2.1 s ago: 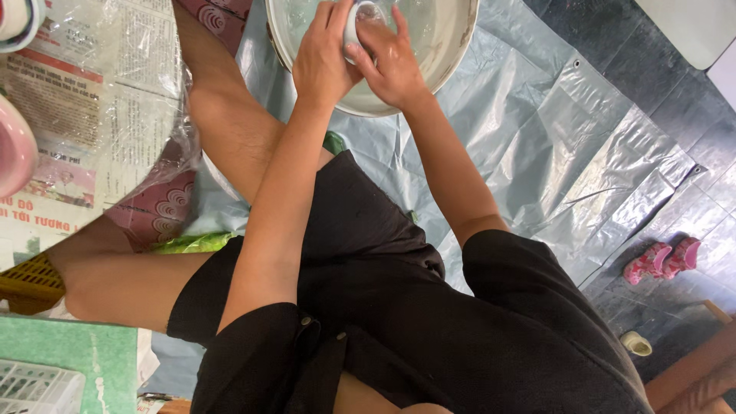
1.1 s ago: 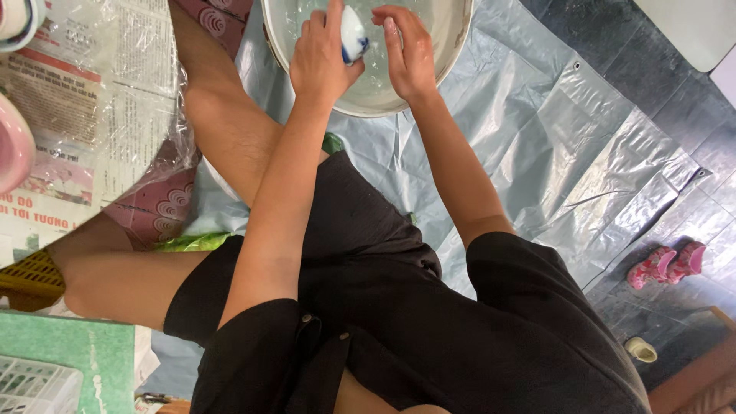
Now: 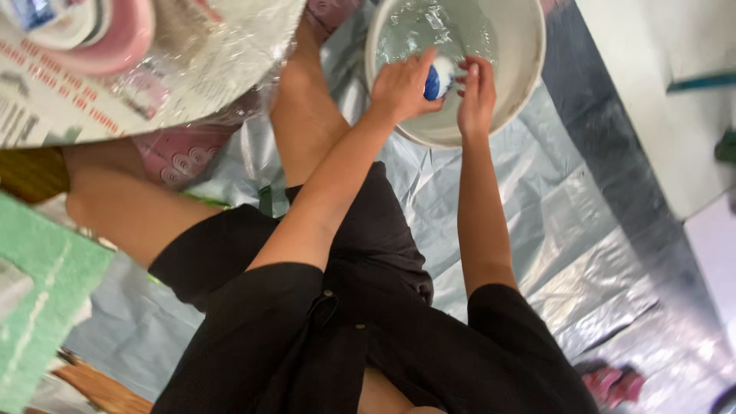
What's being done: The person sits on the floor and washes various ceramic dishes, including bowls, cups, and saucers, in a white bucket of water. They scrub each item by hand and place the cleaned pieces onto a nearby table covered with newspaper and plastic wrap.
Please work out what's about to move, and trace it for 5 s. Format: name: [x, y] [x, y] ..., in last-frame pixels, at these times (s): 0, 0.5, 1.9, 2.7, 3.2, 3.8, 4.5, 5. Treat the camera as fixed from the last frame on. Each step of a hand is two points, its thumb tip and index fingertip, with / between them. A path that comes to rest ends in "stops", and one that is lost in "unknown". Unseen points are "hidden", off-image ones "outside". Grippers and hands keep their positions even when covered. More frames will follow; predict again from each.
white teacup with blue pattern: [437, 78] [416, 59] outside outside outside outside hidden hidden
tan teacup with white interior: hidden hidden hidden outside outside [131, 69] [400, 68] [390, 85]
left hand: [437, 104]/[432, 52] [429, 86]/[406, 28] [25, 99]/outside outside outside [158, 106]/[163, 99] [340, 91]/[346, 68] [353, 104]/[363, 80]
right hand: [474, 68]/[467, 59] [471, 62]/[469, 46] [143, 193]/[122, 143] [145, 185]/[123, 146] [156, 174]/[139, 149] [263, 106]/[232, 80] [407, 74]/[417, 47] [404, 85]/[401, 66]

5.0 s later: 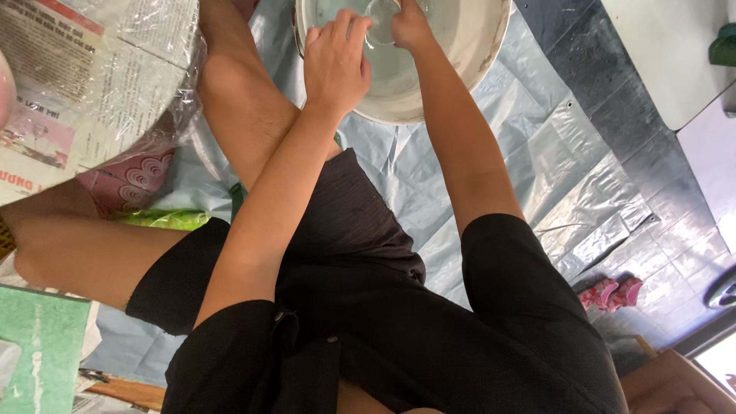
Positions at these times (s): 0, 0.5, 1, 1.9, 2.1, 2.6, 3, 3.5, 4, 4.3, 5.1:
tan teacup with white interior: [384, 21] [380, 34] [379, 37] [382, 34] [381, 35] [380, 30] [380, 33] [385, 1] [381, 6] [379, 4] [375, 4]
left hand: [358, 57]/[369, 23] [386, 68]/outside [380, 62]/[373, 3] [379, 66]/[373, 14] [378, 66]/[374, 15] [370, 63]/[374, 5] [388, 61]/outside [380, 39]/[375, 5] stops
right hand: [402, 18]/outside [388, 32]/[370, 11] [388, 55]/[381, 42] [374, 68]/[376, 53] [368, 72]/[363, 47] [370, 67]/[361, 48] [403, 25]/[387, 25] outside outside [373, 4]/outside outside

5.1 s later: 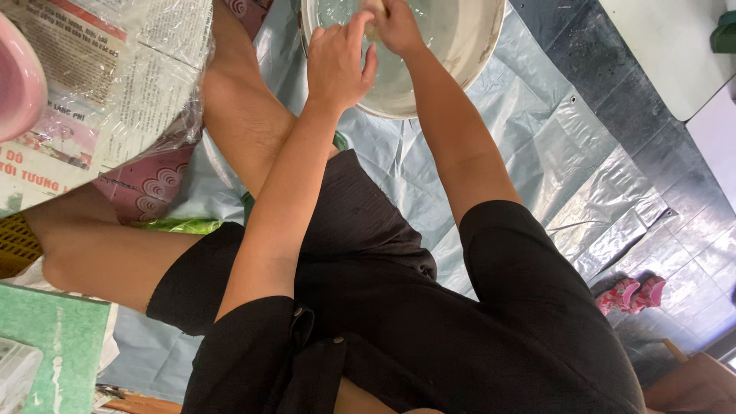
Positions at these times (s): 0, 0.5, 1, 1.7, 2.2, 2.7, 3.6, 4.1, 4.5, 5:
tan teacup with white interior: [374, 16] [376, 34] [372, 26] [374, 17] [373, 1] [406, 5] [376, 2] [384, 50] [392, 57] [389, 56]
left hand: [371, 46]/[370, 18] [375, 51]/[374, 19] [375, 49]/[376, 20] [375, 52]/[376, 21] [375, 53]/[376, 18] [375, 52]/[369, 39] [363, 60]/[369, 29] [386, 82]/[377, 5] [391, 91]/[391, 23] [394, 83]/[387, 21]
right hand: [375, 6]/[376, 11] [373, 1]/[381, 23] [364, 31]/[374, 29] [366, 28]/[369, 16] [371, 22]/[376, 19] [402, 7]/[400, 1] [368, 34]/[377, 34] [395, 78]/[392, 73] [385, 92]/[386, 60] [384, 92]/[385, 62]

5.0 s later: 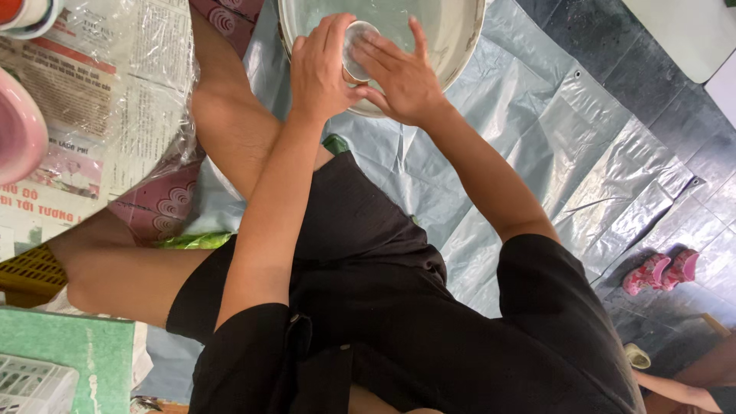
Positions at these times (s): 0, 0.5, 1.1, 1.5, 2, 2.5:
tan teacup with white interior: [360, 52] [358, 49] [356, 46] [356, 50] [347, 45] [304, 68]
left hand: [370, 78]/[351, 17] [370, 69]/[350, 16] [358, 75]/[344, 13] [345, 79]/[351, 20] [340, 53]/[348, 15] [336, 79]/[298, 12]
right hand: [359, 89]/[358, 58] [351, 89]/[355, 59] [411, 46]/[397, 36] [413, 36]/[403, 31] [412, 39]/outside [383, 38]/outside

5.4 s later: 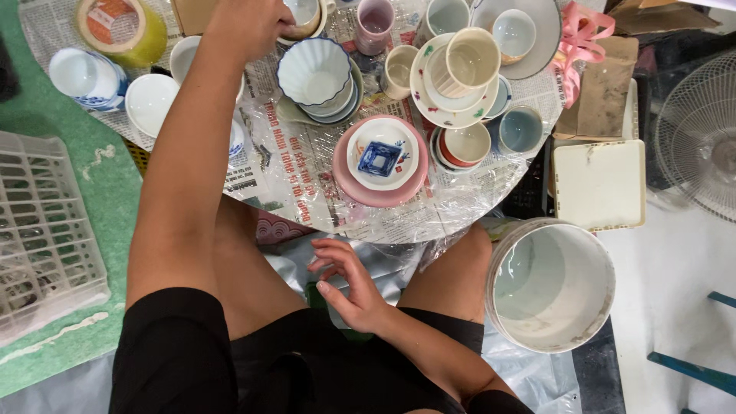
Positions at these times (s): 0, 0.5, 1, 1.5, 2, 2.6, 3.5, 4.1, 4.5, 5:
tan teacup with white interior: [299, 13] [346, 11] [566, 301] [544, 271] [494, 245] [528, 275] [542, 284] [543, 278] [510, 241] [499, 236]
left hand: [289, 31]/[289, 23] [326, 26]/[327, 18] [540, 325]/[548, 324] [535, 285]/[565, 283] [515, 277]/[540, 267] [524, 296]/[557, 264] [518, 290]/[559, 274] [532, 299]/[568, 271] [535, 287]/[561, 277] [536, 285]/[563, 278]
right hand: [322, 286]/[319, 254] [352, 279]/[360, 237] [591, 323]/[568, 278] [547, 279]/[562, 270] [505, 247]/[516, 242] [528, 272]/[526, 258] [528, 294]/[531, 277] [553, 281]/[538, 271] [532, 241]/[514, 239] [512, 233]/[503, 235]

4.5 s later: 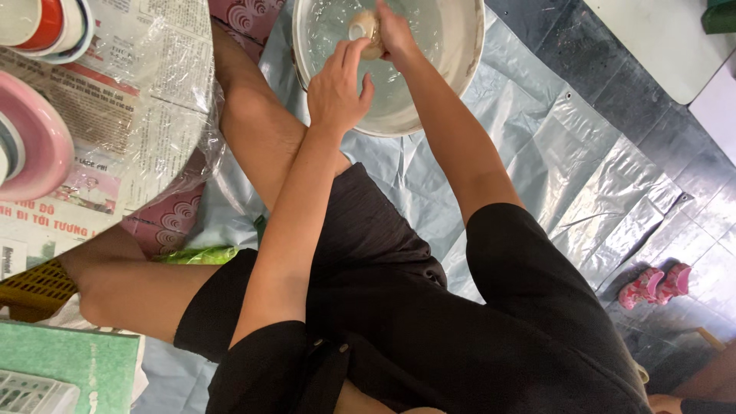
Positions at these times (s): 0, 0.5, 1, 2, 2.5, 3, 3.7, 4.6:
tan teacup with white interior: [366, 33] [361, 37] [358, 35] [352, 29] [352, 12] [359, 6] [345, 24] [381, 71]
left hand: [367, 77]/[366, 40] [363, 75]/[365, 41] [361, 74]/[364, 43] [360, 74]/[366, 44] [359, 74]/[365, 46] [360, 73]/[366, 48] [360, 71]/[367, 48] [380, 87]/[365, 49]
right hand: [380, 7]/[369, 25] [365, 21]/[368, 30] [351, 47]/[357, 52] [355, 43]/[359, 38] [351, 19]/[355, 12] [360, 12]/[364, 5] [356, 46]/[356, 41] [373, 99]/[378, 68]

